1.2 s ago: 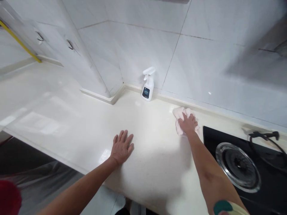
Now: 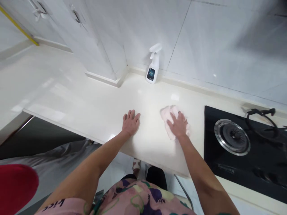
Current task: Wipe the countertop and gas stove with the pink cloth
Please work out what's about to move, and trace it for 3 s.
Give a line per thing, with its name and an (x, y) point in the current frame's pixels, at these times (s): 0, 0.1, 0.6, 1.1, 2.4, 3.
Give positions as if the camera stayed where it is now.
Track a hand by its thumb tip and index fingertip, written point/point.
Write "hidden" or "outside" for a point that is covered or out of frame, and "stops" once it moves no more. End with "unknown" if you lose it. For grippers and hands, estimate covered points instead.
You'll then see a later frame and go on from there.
pink cloth: (173, 121) (162, 126) (137, 151) (197, 171) (234, 176) (262, 187)
left hand: (138, 120)/(139, 114) (138, 120)/(139, 114) (138, 119)/(139, 113) (140, 118)/(141, 111) (193, 149)/(193, 140) (192, 148)/(188, 140)
right hand: (168, 121)/(171, 114) (158, 130)/(159, 122) (131, 158)/(127, 151) (199, 179)/(197, 170) (234, 184)/(234, 171) (260, 187)/(260, 179)

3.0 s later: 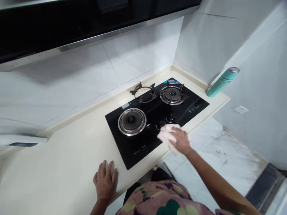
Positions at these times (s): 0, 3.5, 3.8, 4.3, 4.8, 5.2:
pink cloth: (170, 137) (203, 102) (194, 98) (195, 103) (180, 113) (181, 113)
left hand: (113, 170)/(112, 163) (116, 156)/(108, 152) (116, 157)/(109, 155) (116, 157)/(108, 152) (116, 158)/(110, 157) (116, 159)/(111, 157)
right hand: (169, 139)/(168, 133) (200, 101)/(204, 95) (188, 96)/(188, 93) (190, 101)/(189, 99) (176, 113)/(171, 113) (176, 111)/(172, 111)

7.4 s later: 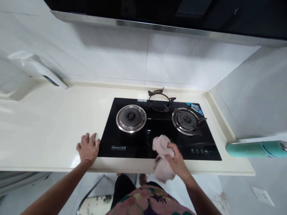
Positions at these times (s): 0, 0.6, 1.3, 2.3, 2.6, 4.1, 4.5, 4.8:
pink cloth: (163, 158) (149, 131) (164, 128) (164, 123) (149, 130) (161, 128) (168, 131) (180, 145)
right hand: (166, 153)/(164, 146) (148, 131)/(144, 127) (162, 135)/(162, 121) (162, 128)/(160, 120) (144, 135)/(143, 131) (162, 128)/(159, 124) (171, 132)/(167, 129) (183, 145)/(176, 141)

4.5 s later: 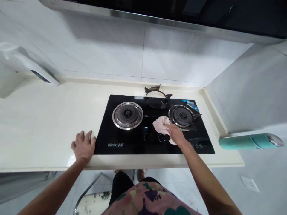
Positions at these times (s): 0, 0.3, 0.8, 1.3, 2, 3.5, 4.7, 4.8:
pink cloth: (165, 128) (177, 140) (193, 144) (166, 158) (159, 120) (216, 158) (100, 161) (118, 157)
left hand: (93, 136)/(91, 132) (94, 136)/(91, 132) (94, 136)/(91, 131) (94, 136)/(91, 131) (94, 138)/(91, 133) (96, 136)/(93, 130) (74, 145)/(80, 140) (68, 148)/(75, 143)
right hand: (168, 129)/(163, 125) (179, 140)/(173, 137) (191, 141)/(194, 137) (171, 165)/(169, 158) (156, 123)/(158, 117) (213, 156)/(223, 155) (101, 159)/(105, 149) (119, 154)/(123, 146)

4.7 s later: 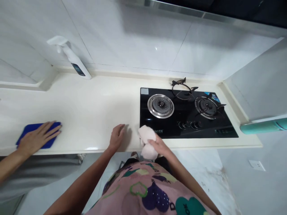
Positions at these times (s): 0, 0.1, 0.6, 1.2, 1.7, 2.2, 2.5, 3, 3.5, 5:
pink cloth: (148, 142) (161, 139) (164, 137) (137, 143) (180, 137) (131, 140) (131, 140) (117, 144) (64, 155) (85, 178)
left hand: (122, 129)/(124, 126) (119, 131)/(121, 128) (120, 137)/(122, 132) (118, 136)/(118, 129) (119, 136)/(121, 131) (123, 143)/(122, 134) (135, 150)/(131, 137) (130, 148)/(123, 137) (72, 151)/(61, 153) (61, 182)/(72, 173)
right hand: (149, 140)/(148, 132) (163, 136)/(162, 130) (162, 135)/(167, 126) (132, 146)/(127, 140) (180, 138)/(182, 132) (123, 145)/(120, 135) (153, 128)/(151, 124) (160, 133)/(160, 127) stops

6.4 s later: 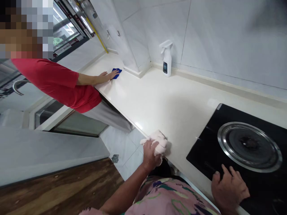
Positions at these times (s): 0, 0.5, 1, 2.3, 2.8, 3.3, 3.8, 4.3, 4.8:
pink cloth: (156, 144) (148, 131) (128, 115) (143, 130) (144, 139) (161, 132) (159, 133) (180, 105) (182, 123)
left hand: (160, 152)/(159, 144) (154, 137)/(150, 129) (129, 114)/(122, 111) (147, 130)/(138, 126) (146, 141)/(139, 134) (169, 144)/(166, 132) (150, 132)/(150, 129) (150, 113)/(151, 111) (156, 111)/(158, 107)
right hand: (217, 172)/(222, 164) (217, 172)/(221, 163) (218, 173)/(222, 166) (218, 172)/(222, 166) (218, 173)/(221, 165) (218, 172)/(221, 165) (154, 144)/(154, 133) (177, 104)/(181, 100) (171, 126)/(178, 121)

